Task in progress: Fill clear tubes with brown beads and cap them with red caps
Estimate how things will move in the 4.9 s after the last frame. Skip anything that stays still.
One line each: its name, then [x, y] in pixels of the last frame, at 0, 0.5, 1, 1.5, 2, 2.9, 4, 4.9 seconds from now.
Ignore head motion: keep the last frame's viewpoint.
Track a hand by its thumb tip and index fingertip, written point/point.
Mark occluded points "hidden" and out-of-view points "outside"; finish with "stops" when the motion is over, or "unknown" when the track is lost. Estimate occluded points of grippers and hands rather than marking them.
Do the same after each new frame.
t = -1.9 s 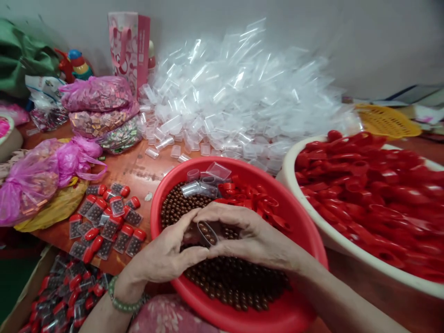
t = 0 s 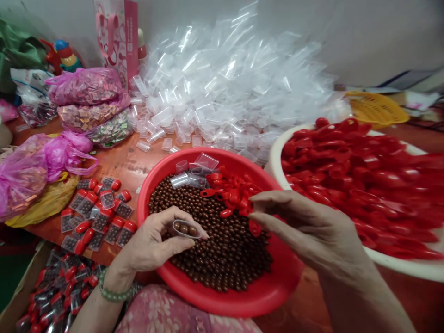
clear plastic tube: [185, 230] [197, 233] [196, 234] [206, 251] [188, 229] [189, 233] [192, 235] [193, 232]
red plastic cap: hidden hidden [235, 204] [251, 231] [224, 228] [218, 208] [198, 220] [207, 220]
left hand: [198, 247]/[200, 237] [209, 242]/[213, 238] [216, 244]/[211, 236] [222, 264]/[223, 256] [209, 237]/[207, 228] [195, 253]/[206, 220] [197, 238]/[207, 233] [204, 237]/[211, 233]
right hand: [247, 220]/[244, 208] [235, 213]/[228, 221] [233, 206]/[234, 204] [245, 218]/[254, 202] [232, 229]/[234, 208] [217, 212]/[211, 192] [202, 223]/[189, 221] [214, 223]/[194, 218]

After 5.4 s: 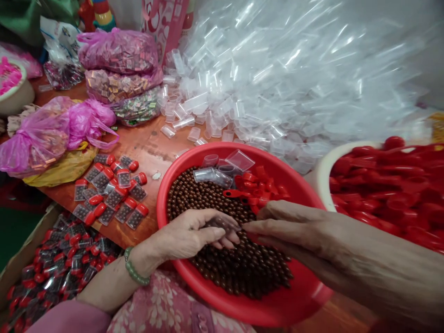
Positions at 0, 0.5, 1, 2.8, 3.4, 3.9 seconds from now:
clear plastic tube: [223, 225] [227, 234] [217, 225] [178, 233] hidden hidden
red plastic cap: [245, 219] [241, 221] [225, 211] [182, 220] hidden hidden
clear plastic tube: [203, 175] [203, 175] [203, 175] [203, 175] [201, 177] [208, 186]
left hand: [242, 240]/[245, 241] [244, 241]/[245, 237] [229, 224]/[233, 232] [177, 214]/[187, 219] [149, 194]/[155, 180] [176, 202]/[184, 190]

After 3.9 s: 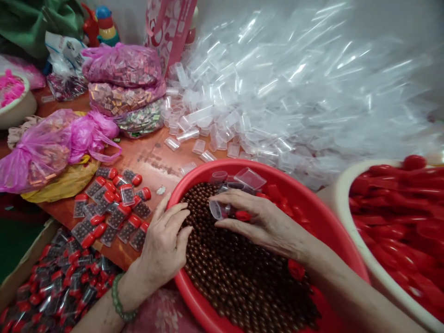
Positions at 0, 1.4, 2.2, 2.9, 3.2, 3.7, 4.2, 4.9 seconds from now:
clear plastic tube: [219, 209] [231, 266] [223, 269] [231, 250] [232, 254] [232, 248] [238, 252] [224, 242]
red plastic cap: hidden hidden hidden hidden hidden [290, 231] [293, 236] [253, 245]
left hand: [185, 226]/[193, 213] [228, 277]/[224, 247] [239, 276]/[246, 269] [244, 267]/[240, 243] [250, 272]/[240, 249] [252, 268]/[240, 249] [277, 268]/[244, 250] [259, 260]/[241, 244]
right hand: [216, 222]/[205, 205] [214, 253]/[215, 256] [231, 277]/[231, 280] [253, 213]/[246, 215] [249, 213]/[243, 212] [300, 240]/[276, 216] [304, 232]/[287, 209] [256, 258]/[255, 256]

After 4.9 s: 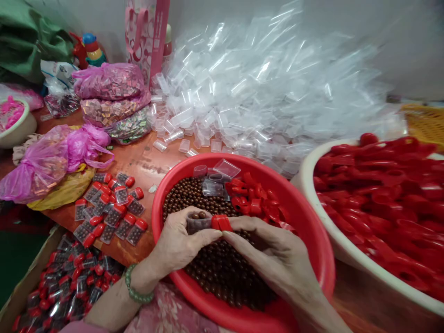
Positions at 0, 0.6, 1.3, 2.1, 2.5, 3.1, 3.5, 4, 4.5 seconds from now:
clear plastic tube: [198, 223] [198, 224] [197, 225] [198, 224] [203, 227] [200, 230] [201, 230] [202, 229] [199, 235]
red plastic cap: [221, 223] [225, 230] [223, 224] [215, 223] [223, 216] [212, 220] [207, 221] [225, 224] [204, 227]
left hand: [224, 233]/[214, 224] [225, 233]/[217, 231] [218, 230]/[216, 227] [216, 231]/[218, 225] [221, 238]/[221, 233] [228, 244]/[216, 239] [229, 246]/[216, 240] [222, 241]/[219, 236] [230, 255]/[218, 251]
right hand: [224, 233]/[223, 231] [219, 235]/[224, 242] [220, 232]/[216, 215] [216, 229]/[218, 220] [224, 219]/[219, 207] [218, 224]/[205, 218] [216, 224]/[200, 219] [233, 230]/[215, 222] [211, 231]/[201, 229]

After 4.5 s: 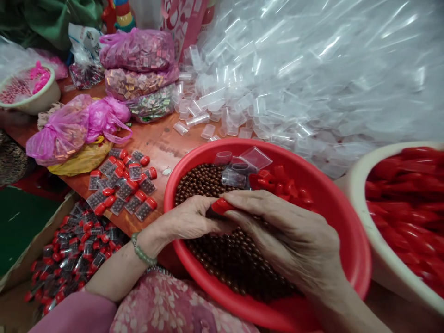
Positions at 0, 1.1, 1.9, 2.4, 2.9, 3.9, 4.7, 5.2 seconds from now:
clear plastic tube: [214, 214] [223, 222] [218, 220] [213, 214] [207, 209] [192, 229] hidden hidden
red plastic cap: [222, 206] [232, 215] [225, 211] [218, 205] [211, 198] hidden hidden hidden
clear plastic tube: [233, 179] [233, 179] [233, 179] [233, 179] [233, 179] [233, 179] [225, 175] [202, 195]
left hand: [247, 238]/[233, 233] [238, 240]/[221, 238] [236, 237]/[222, 237] [235, 234]/[219, 233] [236, 229]/[224, 227] unknown
right hand: [229, 211]/[220, 206] [232, 214]/[227, 210] [230, 215]/[224, 210] [224, 209]/[216, 207] [203, 222]/[205, 187] [194, 232]/[191, 198] [229, 178]/[224, 175] [206, 204]/[198, 203]

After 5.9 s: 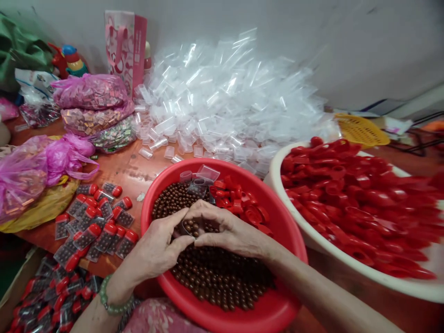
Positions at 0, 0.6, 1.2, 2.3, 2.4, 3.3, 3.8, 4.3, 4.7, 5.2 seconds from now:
clear plastic tube: [192, 228] [188, 232] [189, 227] [201, 236] [197, 229] [192, 231] [200, 238] [198, 236] [200, 235] [191, 221]
red plastic cap: hidden [218, 188] [224, 207] [224, 213] [227, 214] [223, 219] [223, 220] [227, 222] [231, 220] [238, 213]
left hand: [192, 238]/[200, 208] [196, 241]/[199, 236] [206, 238]/[200, 226] [210, 245]/[212, 238] [212, 247]/[213, 242] [203, 245]/[203, 241] [209, 245]/[209, 242] [217, 250]/[212, 241] [222, 246]/[214, 238] [205, 235]/[206, 213]
right hand: [194, 241]/[183, 226] [220, 192]/[217, 194] [233, 196]/[223, 194] [221, 219]/[212, 202] [226, 218]/[222, 206] [222, 224]/[216, 215] [224, 223]/[219, 214] [227, 227]/[222, 215] [232, 226]/[230, 211] [227, 210]/[225, 211]

